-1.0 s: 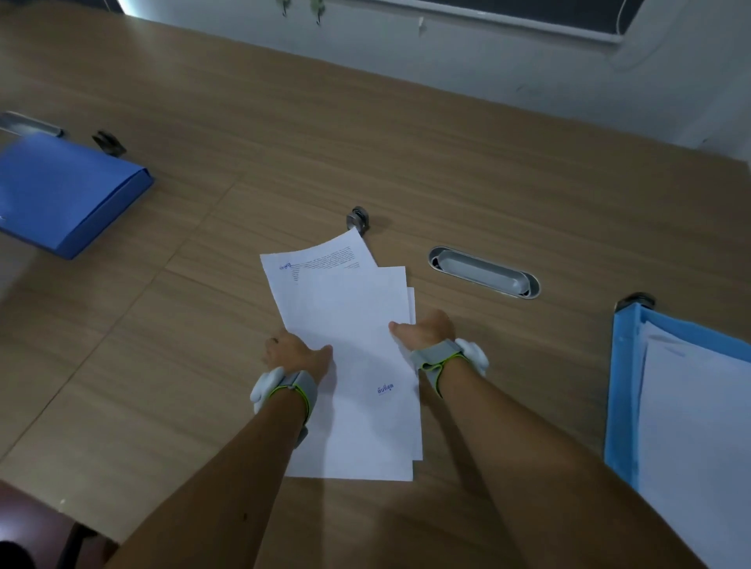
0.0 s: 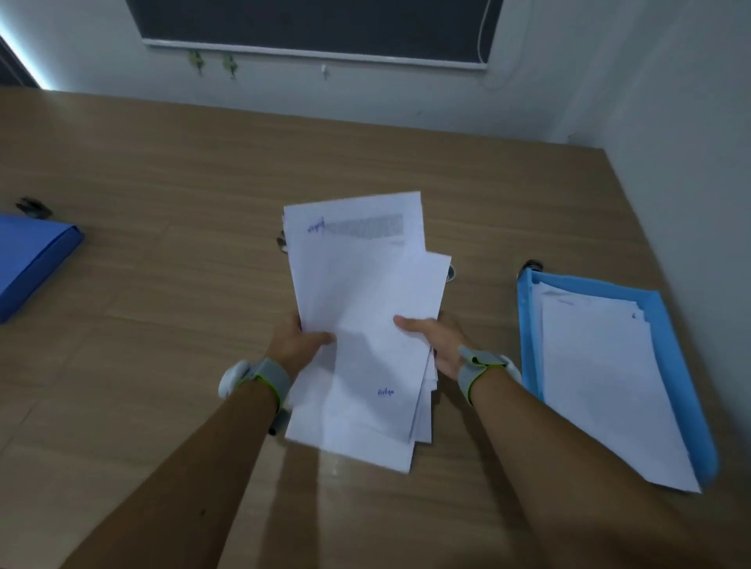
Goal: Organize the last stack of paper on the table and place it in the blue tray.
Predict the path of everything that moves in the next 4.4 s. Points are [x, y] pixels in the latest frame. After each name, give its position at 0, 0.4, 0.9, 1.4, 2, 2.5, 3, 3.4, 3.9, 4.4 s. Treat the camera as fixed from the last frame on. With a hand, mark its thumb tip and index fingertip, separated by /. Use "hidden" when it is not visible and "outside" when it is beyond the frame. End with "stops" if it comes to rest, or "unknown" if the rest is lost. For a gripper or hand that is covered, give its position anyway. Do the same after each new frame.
stack of white paper sheets: [363, 331] [418, 259] [428, 279] [431, 253] [428, 306] [427, 315] [440, 318] [579, 357] [610, 378] [613, 381]
left hand: [332, 339]/[323, 316] [395, 246]/[369, 227] [403, 246]/[387, 233] [408, 255]/[393, 245] [405, 307]/[392, 310] [400, 316]/[384, 311] [401, 335]/[391, 347] [525, 366]/[527, 355] [565, 377]/[554, 375] [583, 370]/[558, 350]
right hand: [392, 322]/[394, 316] [451, 273]/[466, 266] [471, 254]/[477, 253] [463, 252]/[466, 261] [452, 321]/[458, 327] [452, 333]/[459, 338] [477, 338]/[478, 336] [640, 359]/[638, 356] [680, 376]/[675, 367] [665, 382]/[677, 389]

